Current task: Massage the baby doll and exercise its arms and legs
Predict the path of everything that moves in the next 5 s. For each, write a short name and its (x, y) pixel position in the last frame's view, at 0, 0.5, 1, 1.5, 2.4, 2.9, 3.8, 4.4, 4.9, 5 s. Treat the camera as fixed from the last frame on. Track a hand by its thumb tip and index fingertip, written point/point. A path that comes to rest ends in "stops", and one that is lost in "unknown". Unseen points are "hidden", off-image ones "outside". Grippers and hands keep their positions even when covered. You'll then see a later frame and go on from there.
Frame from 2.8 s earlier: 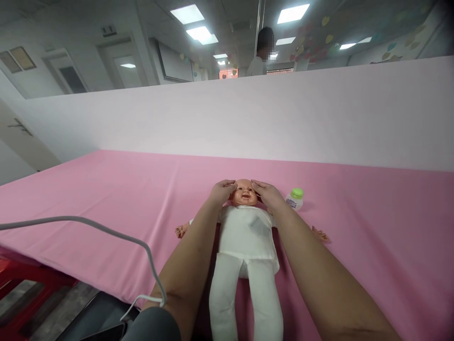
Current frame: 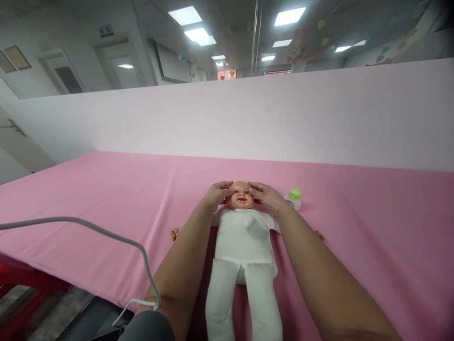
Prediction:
left hand: (237, 190)/(234, 184) (241, 190)/(235, 186) (237, 188)/(235, 185) (242, 193)/(235, 185) (238, 188)/(235, 184) (242, 192)/(233, 181) (242, 208)/(232, 188) stops

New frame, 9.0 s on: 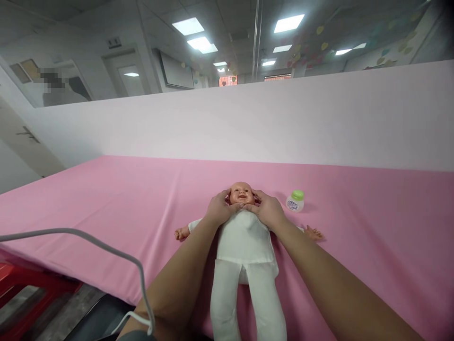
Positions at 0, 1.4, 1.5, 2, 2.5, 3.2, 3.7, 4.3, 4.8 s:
left hand: (243, 205)/(234, 192) (240, 204)/(233, 189) (238, 203)/(232, 189) (242, 207)/(231, 189) (244, 205)/(231, 190) (235, 200)/(232, 190) (230, 195)/(232, 191) (262, 190)/(264, 195) (288, 188)/(295, 197)
right hand: (243, 206)/(248, 191) (247, 204)/(248, 191) (249, 203)/(248, 191) (249, 206)/(249, 190) (245, 205)/(250, 192) (252, 202)/(248, 193) (250, 203)/(248, 191) (276, 180)/(273, 172) (307, 193)/(297, 181)

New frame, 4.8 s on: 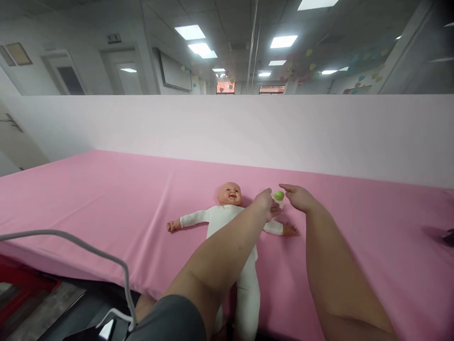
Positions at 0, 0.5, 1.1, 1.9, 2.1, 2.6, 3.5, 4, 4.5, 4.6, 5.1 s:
left hand: (271, 189)/(276, 197) (264, 188)/(271, 193) (217, 191)/(235, 192) (207, 209)/(226, 208) (210, 213)/(236, 213) (200, 216)/(225, 216) (210, 237)/(238, 235) (228, 276)/(235, 248) (223, 267)/(230, 244) (222, 266)/(230, 244) (231, 278)/(242, 252)
right hand: (287, 194)/(280, 185) (283, 199)/(278, 189) (238, 208)/(236, 191) (197, 295)/(203, 238) (198, 266)/(208, 223) (184, 333)/(198, 252) (213, 283)/(216, 238) (246, 275)/(233, 253) (239, 236)/(230, 222) (241, 231)/(234, 217) (247, 241)/(245, 214)

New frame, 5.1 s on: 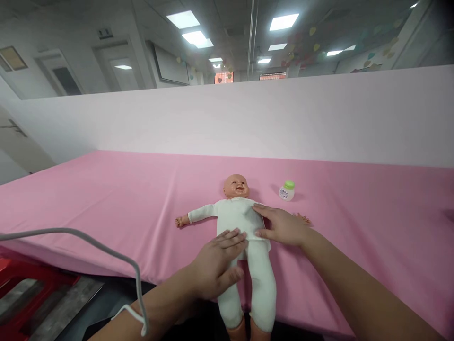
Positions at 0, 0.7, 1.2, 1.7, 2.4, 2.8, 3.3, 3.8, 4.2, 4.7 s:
left hand: (243, 268)/(253, 242) (231, 211)/(233, 204) (229, 217)/(228, 202) (229, 218)/(229, 202) (239, 283)/(254, 252) (244, 233)/(250, 216) (229, 214)/(229, 200) (230, 216)/(229, 200) (230, 216)/(230, 200) (241, 292)/(250, 242)
right hand: (256, 232)/(252, 205) (256, 236)/(252, 207) (250, 275)/(232, 252) (245, 222)/(244, 204) (254, 227)/(253, 207) (253, 228)/(253, 208) (252, 233)/(249, 211) (242, 262)/(231, 227) (245, 220)/(250, 203) (249, 229)/(255, 208)

